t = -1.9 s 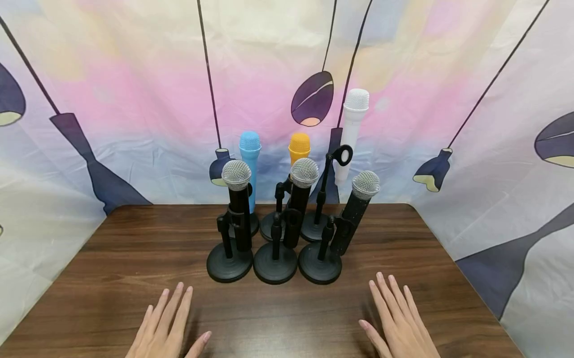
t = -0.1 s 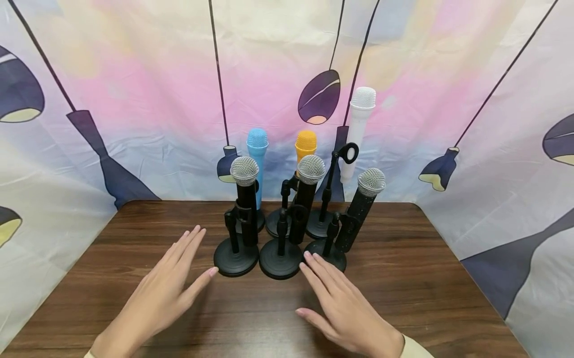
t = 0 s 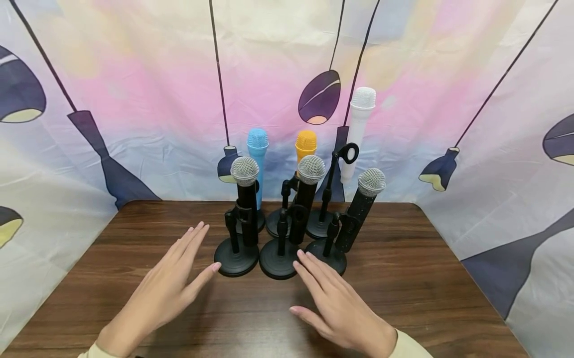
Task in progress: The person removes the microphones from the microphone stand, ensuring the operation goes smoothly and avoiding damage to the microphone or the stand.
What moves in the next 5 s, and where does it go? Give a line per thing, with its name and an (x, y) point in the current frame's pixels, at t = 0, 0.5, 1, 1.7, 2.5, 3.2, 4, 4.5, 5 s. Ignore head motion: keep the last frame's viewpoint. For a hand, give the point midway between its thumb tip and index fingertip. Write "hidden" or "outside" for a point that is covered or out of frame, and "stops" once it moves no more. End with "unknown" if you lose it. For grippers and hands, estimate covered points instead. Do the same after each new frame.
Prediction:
black microphone with silver mesh head: (247, 200) (247, 200) (247, 200) (247, 200) (247, 199) (245, 205) (245, 220) (250, 227) (263, 238)
black round-base microphone stand: (235, 243) (235, 243) (235, 243) (235, 243) (235, 243) (232, 248) (230, 265) (234, 274) (243, 285)
left hand: (207, 245) (215, 224) (223, 213) (229, 207) (228, 211) (225, 218) (225, 235) (230, 243) (240, 255)
right hand: (286, 287) (259, 262) (247, 233) (241, 204) (237, 202) (234, 209) (233, 224) (238, 234) (251, 243)

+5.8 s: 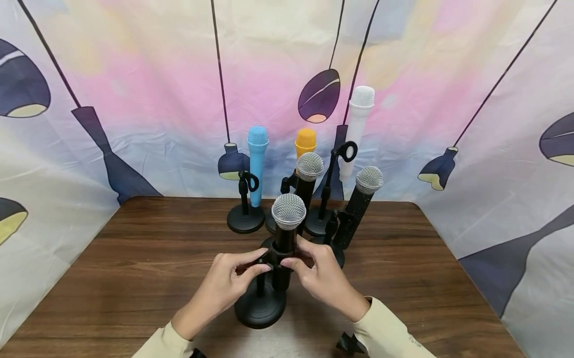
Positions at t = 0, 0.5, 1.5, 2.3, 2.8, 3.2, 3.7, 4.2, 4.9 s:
black microphone with silver mesh head: (285, 242) (298, 243) (299, 243) (299, 244) (298, 243) (299, 239) stops
black round-base microphone stand: (261, 288) (273, 290) stops
left hand: (263, 259) (276, 261) (279, 259) stops
right hand: (273, 247) (287, 249) (285, 247) (284, 242) (285, 240) (287, 236) (288, 242) stops

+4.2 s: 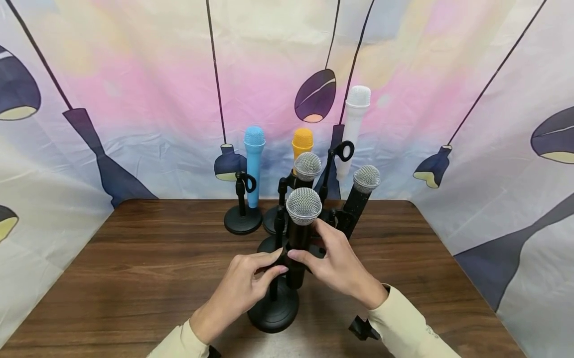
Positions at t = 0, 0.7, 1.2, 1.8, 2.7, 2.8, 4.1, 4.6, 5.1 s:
black microphone with silver mesh head: (300, 238) (299, 236) (301, 235) (300, 233) (299, 229) (299, 229) (299, 226) stops

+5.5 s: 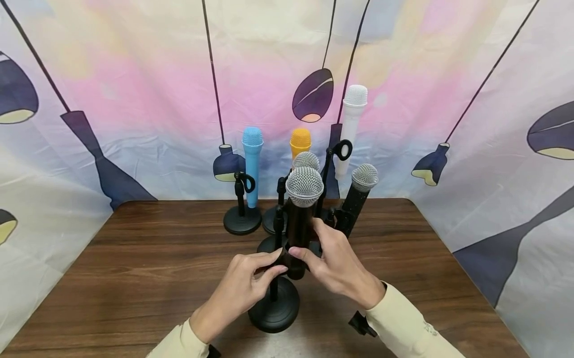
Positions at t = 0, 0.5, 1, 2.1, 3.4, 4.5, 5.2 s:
black microphone with silver mesh head: (300, 223) (300, 221) (300, 221) (301, 218) (301, 212) stops

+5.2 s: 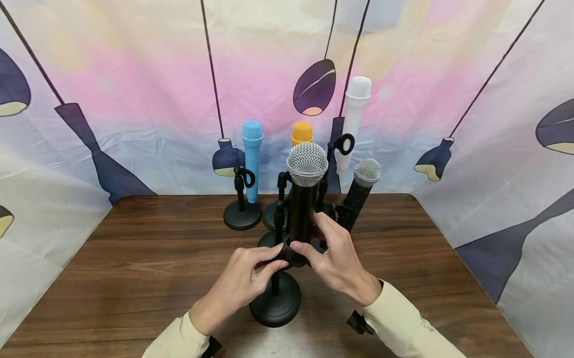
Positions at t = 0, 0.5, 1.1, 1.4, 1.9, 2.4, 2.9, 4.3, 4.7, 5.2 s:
black microphone with silver mesh head: (302, 205) (303, 204) (305, 197) (307, 197) (306, 193) (306, 188) (309, 186) (316, 166) (326, 173) (346, 178)
left hand: (282, 255) (282, 255) (282, 256) (283, 256) (281, 255) (282, 256) (283, 256) (281, 255) (277, 258) (264, 255)
right hand: (287, 231) (288, 230) (289, 224) (289, 232) (287, 233) (288, 230) (288, 230) (299, 210) (309, 216) (332, 219)

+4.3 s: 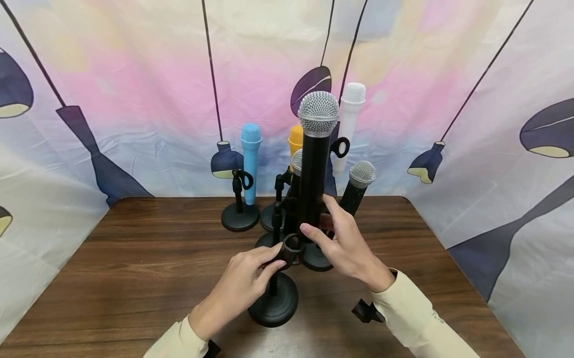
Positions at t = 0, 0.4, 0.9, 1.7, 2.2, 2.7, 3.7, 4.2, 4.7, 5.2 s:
black microphone with silver mesh head: (313, 167) (323, 174) (342, 179) (368, 183) (381, 189) (387, 196) (375, 222) (371, 234) (364, 244) (362, 249)
black round-base microphone stand: (274, 287) (273, 287) (265, 284) (236, 274) (221, 267) (208, 258) (190, 243) (183, 237) (179, 232) (177, 230)
left hand: (279, 254) (275, 257) (262, 254) (229, 244) (211, 237) (195, 227) (174, 211) (167, 205) (161, 199) (159, 197)
right hand: (297, 210) (307, 215) (328, 219) (353, 222) (366, 225) (372, 230) (370, 245) (367, 253) (360, 261) (358, 263)

